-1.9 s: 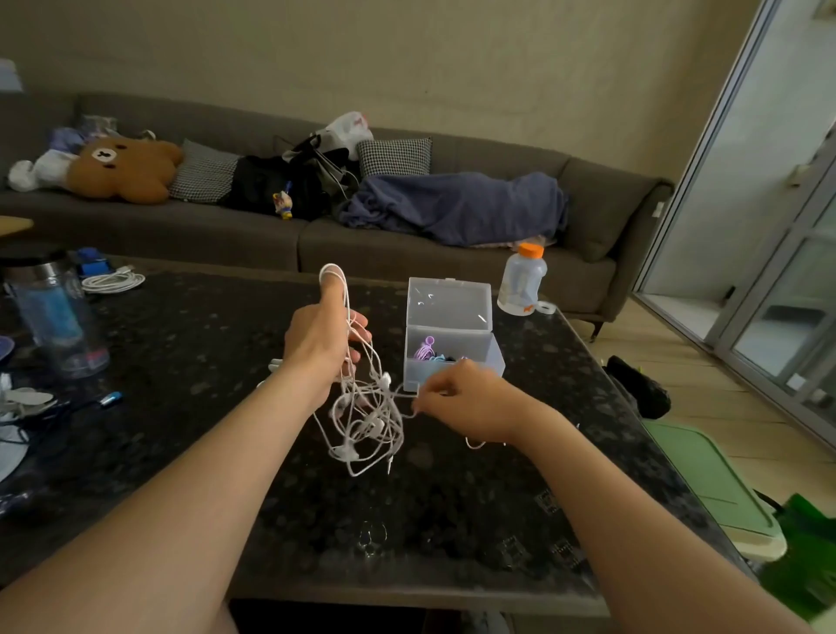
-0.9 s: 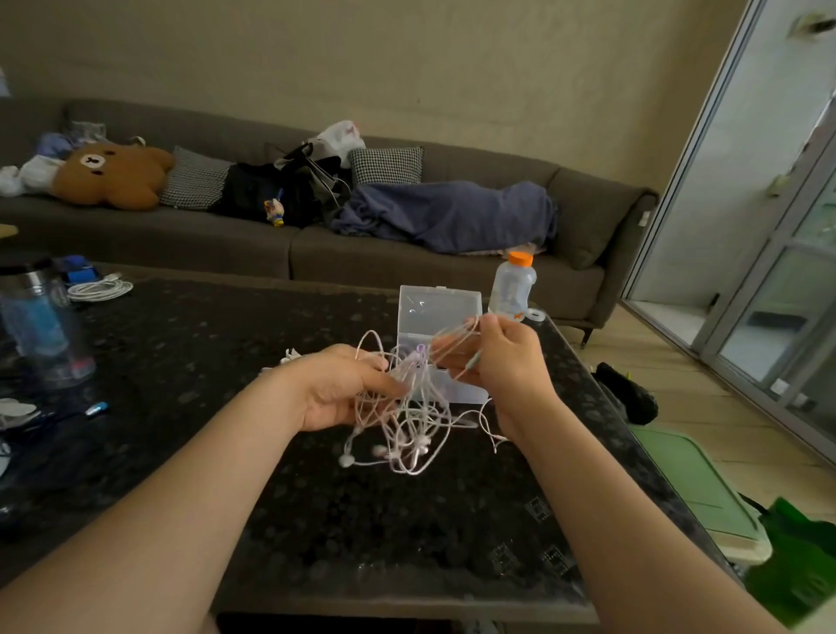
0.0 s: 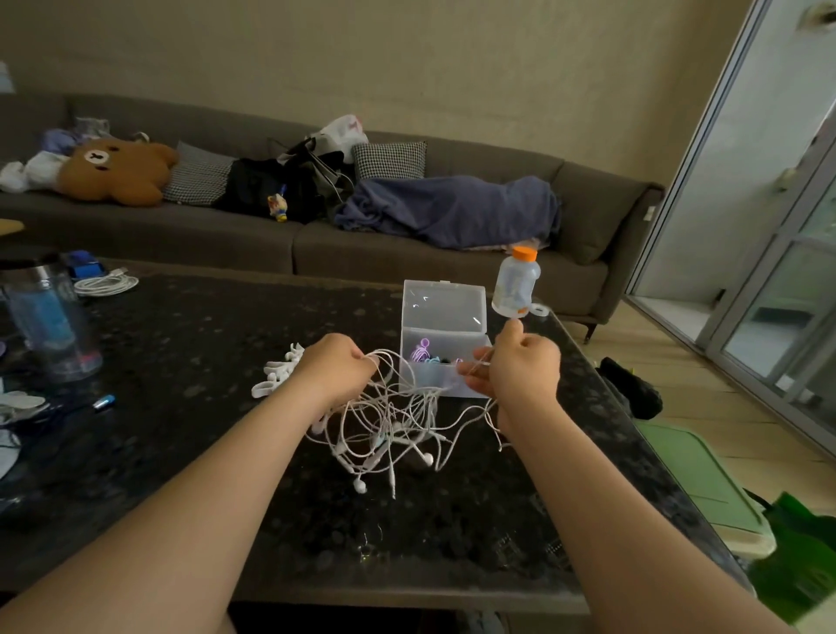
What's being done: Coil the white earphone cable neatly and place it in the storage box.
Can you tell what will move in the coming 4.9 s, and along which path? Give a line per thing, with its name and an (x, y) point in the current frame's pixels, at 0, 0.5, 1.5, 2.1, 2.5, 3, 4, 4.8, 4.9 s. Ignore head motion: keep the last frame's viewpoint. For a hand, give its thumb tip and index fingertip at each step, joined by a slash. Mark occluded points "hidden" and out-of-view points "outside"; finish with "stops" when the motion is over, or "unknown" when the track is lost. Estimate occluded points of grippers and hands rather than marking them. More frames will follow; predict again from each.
tangled bunch of white earphones: (383, 429) (377, 401) (413, 421) (387, 432) (402, 452) (407, 444) (377, 422) (390, 410) (390, 409)
pinkish-white earphone cable: (473, 405) (472, 424) (476, 421) (483, 416) (479, 398) (473, 336) (448, 418) (457, 419) (457, 420)
left hand: (372, 354)/(367, 373) (382, 343)/(384, 345) (408, 334)/(421, 371) (371, 361)/(345, 385) (472, 404)/(446, 412) (427, 378)/(421, 396) (402, 373)/(401, 390) (408, 371)/(410, 358) (410, 369)/(410, 358)
right hand: (517, 320)/(496, 338) (501, 326)/(488, 340) (447, 321)/(435, 332) (462, 343)/(449, 344) (471, 317)/(448, 310) (523, 275)/(507, 261) (444, 339)/(436, 341) (457, 331)/(447, 349) (445, 334)/(439, 346)

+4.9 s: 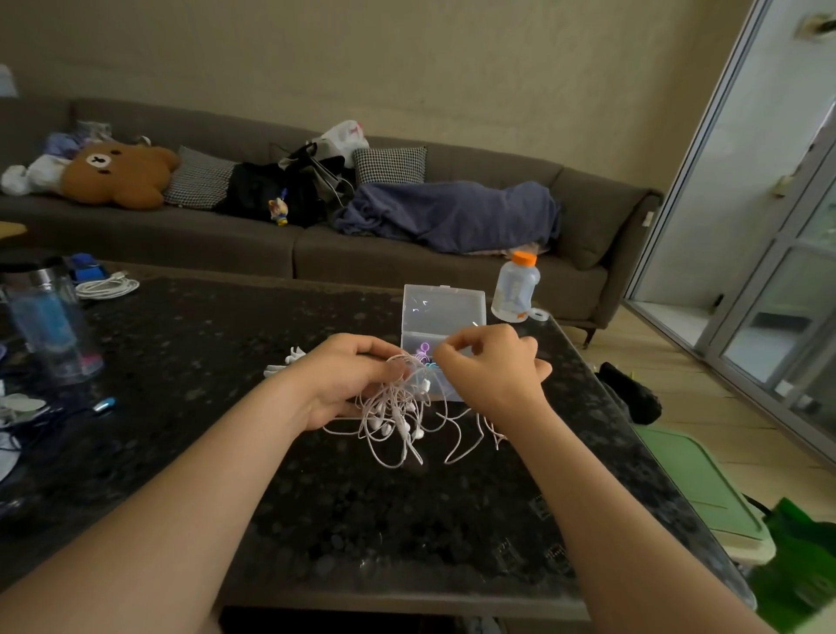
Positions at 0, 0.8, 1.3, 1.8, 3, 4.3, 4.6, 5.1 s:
tangled bunch of white earphones: (391, 413) (398, 437) (404, 425) (412, 430) (364, 426) (362, 465) stops
pinkish-white earphone cable: (457, 425) (459, 428) (472, 433) (471, 435) (465, 461) (465, 438) (449, 460) (476, 426)
left hand: (411, 374)/(410, 363) (399, 391)/(419, 381) (413, 362)/(417, 361) (406, 378)/(423, 365) (384, 396)/(393, 358) (451, 405)/(465, 412) (428, 453)/(463, 444) (469, 382)/(470, 399)
right hand: (445, 338)/(439, 351) (442, 355)/(442, 365) (454, 365)/(451, 367) (456, 366)/(457, 371) (430, 420)/(440, 438) (431, 337)/(424, 357) (439, 362)/(435, 384) (466, 332)/(469, 340)

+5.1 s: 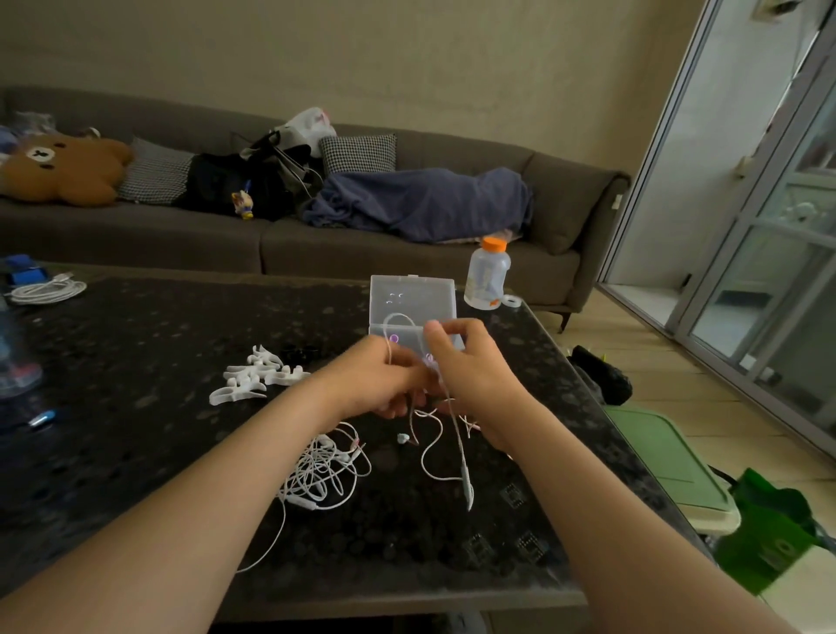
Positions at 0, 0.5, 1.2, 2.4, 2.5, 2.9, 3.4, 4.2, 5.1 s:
pinkish-white earphone cable: (441, 418) (451, 410) (396, 358) (408, 340) (408, 337) (394, 346) (411, 338) (409, 339) (412, 351)
left hand: (433, 373)/(435, 391) (409, 354)/(407, 365) (404, 303)/(422, 321) (410, 304)/(436, 318) (404, 296)/(433, 309) (395, 307)/(418, 325) (412, 319)/(435, 349) (411, 324)/(430, 347) (415, 327)/(434, 358)
right hand: (428, 322)/(433, 329) (457, 292)/(454, 297) (453, 345)/(467, 348) (435, 321)/(432, 345) (436, 330)/(427, 350) (394, 368)/(391, 379) (438, 315)/(438, 333) (449, 303)/(431, 323) (436, 308)/(432, 334)

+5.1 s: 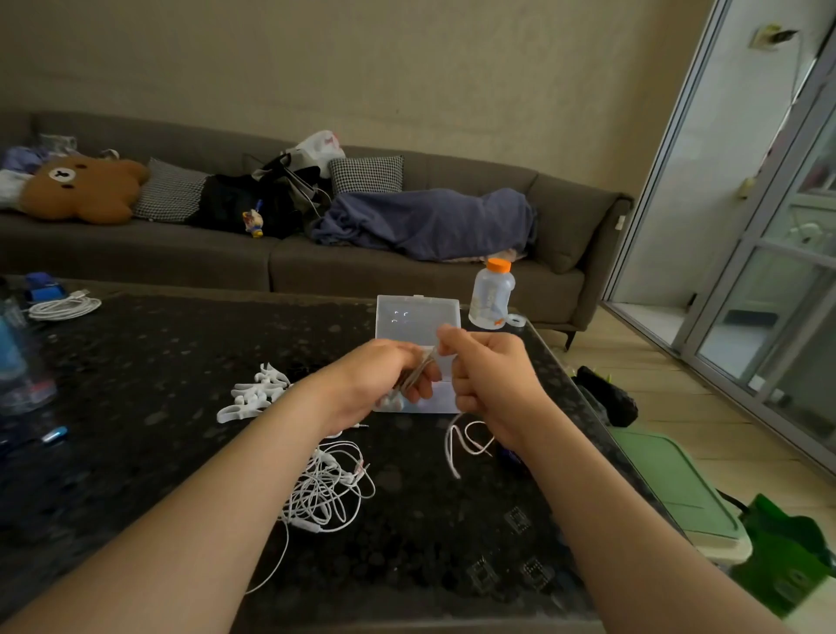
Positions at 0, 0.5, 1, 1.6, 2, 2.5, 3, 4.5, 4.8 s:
pinkish-white earphone cable: (417, 373) (420, 340) (419, 361) (400, 343) (421, 369) (422, 336) (418, 368) (358, 343) (361, 334)
left hand: (420, 349)/(438, 380) (409, 318)/(438, 319) (417, 343)/(433, 368) (393, 320)/(418, 335) (418, 350)/(429, 385) (417, 312)/(446, 314) (420, 345)/(428, 385) (355, 326)/(351, 336) (357, 328)/(378, 341)
right hand: (441, 331)/(437, 357) (430, 359)/(423, 383) (443, 343)/(433, 371) (404, 365)/(399, 388) (448, 336)/(443, 357) (440, 355)/(428, 381) (458, 337)/(447, 367) (363, 336)/(361, 333) (364, 330)/(362, 333)

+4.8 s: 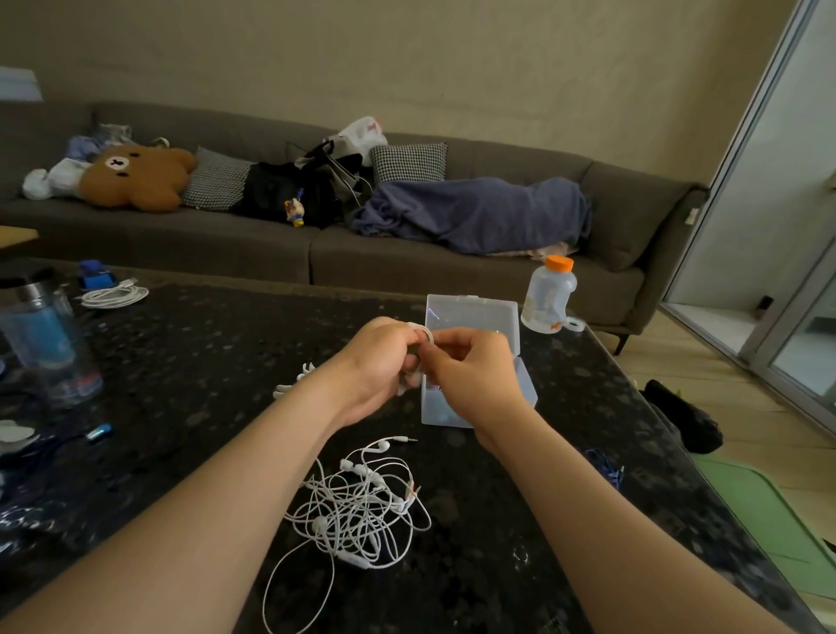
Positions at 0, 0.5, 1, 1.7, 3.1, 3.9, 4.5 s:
pinkish-white earphone cable: (417, 342) (396, 336) (325, 348) (323, 356) (421, 364) (448, 366) (458, 357)
black cable clip: hidden hidden hidden hidden (449, 348) (482, 354) (476, 368)
left hand: (413, 336)/(436, 352) (385, 313)/(412, 334) (308, 330)/(317, 332) (307, 336)/(315, 338) (409, 337)/(422, 350) (442, 342)/(451, 351) (460, 337)/(476, 356)
right hand: (420, 339)/(418, 341) (402, 326)/(393, 343) (365, 404)/(356, 383) (371, 394)/(371, 384) (446, 354)/(455, 323) (466, 368)/(477, 329) (463, 367)/(455, 350)

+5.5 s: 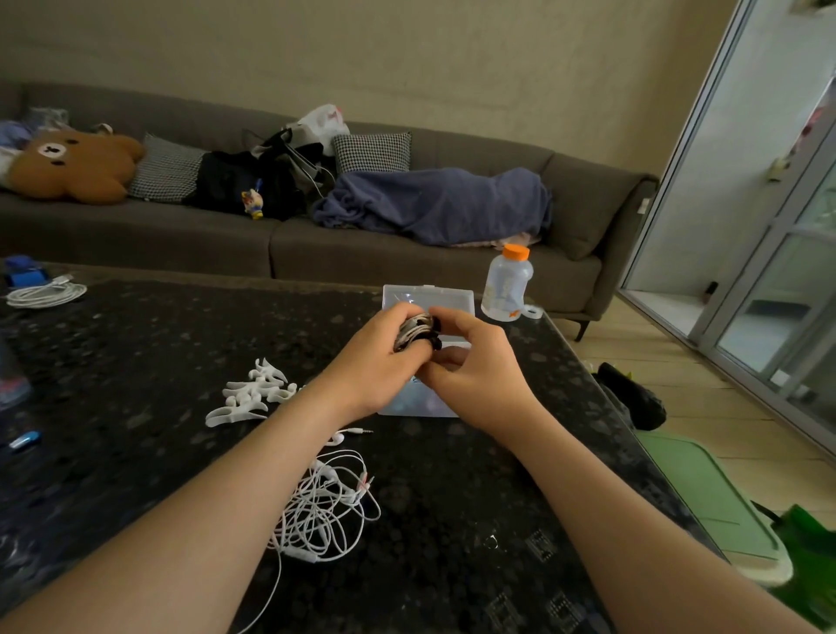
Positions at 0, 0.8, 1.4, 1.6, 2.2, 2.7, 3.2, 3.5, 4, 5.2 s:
pinkish-white earphone cable: (413, 331) (438, 324) (436, 326) (439, 334) (426, 323) (431, 325) (435, 340) (444, 349) (444, 332) hidden
black cable clip: (427, 335) (433, 315) (436, 327) (432, 333) (422, 322) (428, 325) (438, 344) (445, 349) (461, 325) (454, 337)
left hand: (429, 340)/(439, 322) (418, 319)/(447, 309) (436, 320)/(444, 307) (434, 318)/(441, 315) (423, 310)/(421, 306) (428, 317)/(421, 306) (439, 325)/(443, 337) (448, 330)/(456, 339) (464, 347)/(453, 332) (451, 391)/(442, 391)
right hand: (415, 363)/(426, 309) (414, 336)/(444, 302) (448, 336)/(457, 308) (449, 334)/(461, 315) (413, 353)/(439, 338) (450, 348)/(450, 343) (466, 338)/(466, 325) (470, 329)/(472, 319) (454, 326)/(458, 321) (443, 346)/(456, 328)

